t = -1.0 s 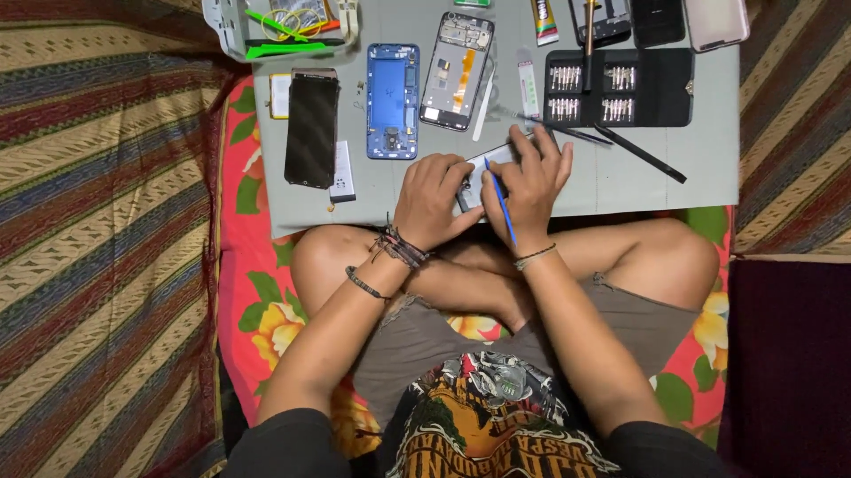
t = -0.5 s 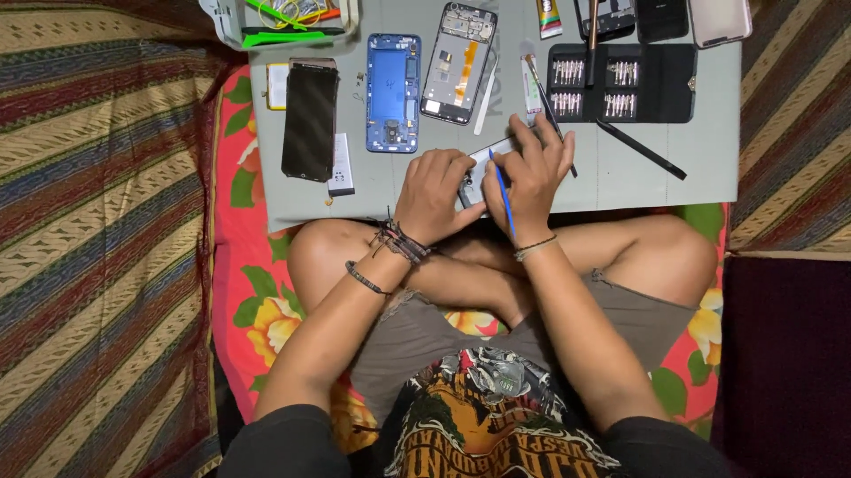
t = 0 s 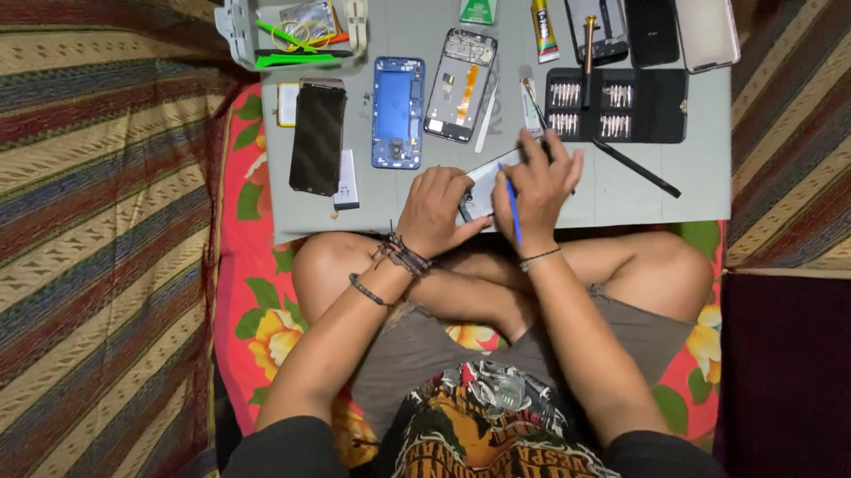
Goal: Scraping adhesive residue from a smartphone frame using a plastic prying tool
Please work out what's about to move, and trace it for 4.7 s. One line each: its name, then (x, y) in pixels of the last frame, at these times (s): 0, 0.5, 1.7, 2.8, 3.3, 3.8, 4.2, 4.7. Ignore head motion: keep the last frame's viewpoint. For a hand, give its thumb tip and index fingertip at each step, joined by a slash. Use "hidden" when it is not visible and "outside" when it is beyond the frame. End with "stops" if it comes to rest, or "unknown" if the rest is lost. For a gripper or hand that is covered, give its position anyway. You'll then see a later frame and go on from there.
blue plastic prying tool: (513, 210) (509, 210) (537, 190) (546, 186) (566, 173) (581, 148) (571, 151) (564, 159)
left hand: (492, 215)/(471, 182) (494, 217)/(468, 189) (495, 222)/(460, 201) (492, 220)/(474, 193) stops
right hand: (498, 172)/(504, 174) (484, 179)/(491, 178) (524, 157)/(530, 158) (529, 155)/(531, 155) (536, 151)/(539, 153) (539, 149)/(541, 145) (531, 147)/(535, 145) (522, 154)/(527, 150)

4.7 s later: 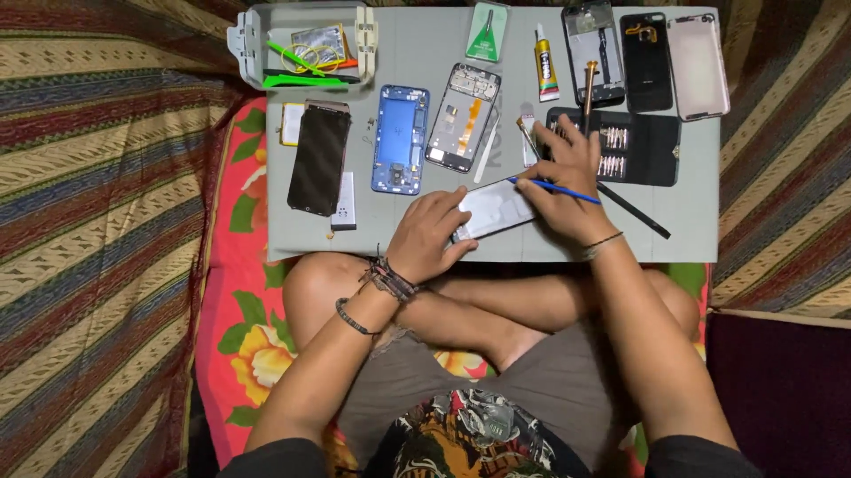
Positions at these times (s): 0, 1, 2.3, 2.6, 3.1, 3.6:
blue plastic prying tool: (556, 190) (560, 175) (558, 178) (552, 176) (554, 173) (546, 180)

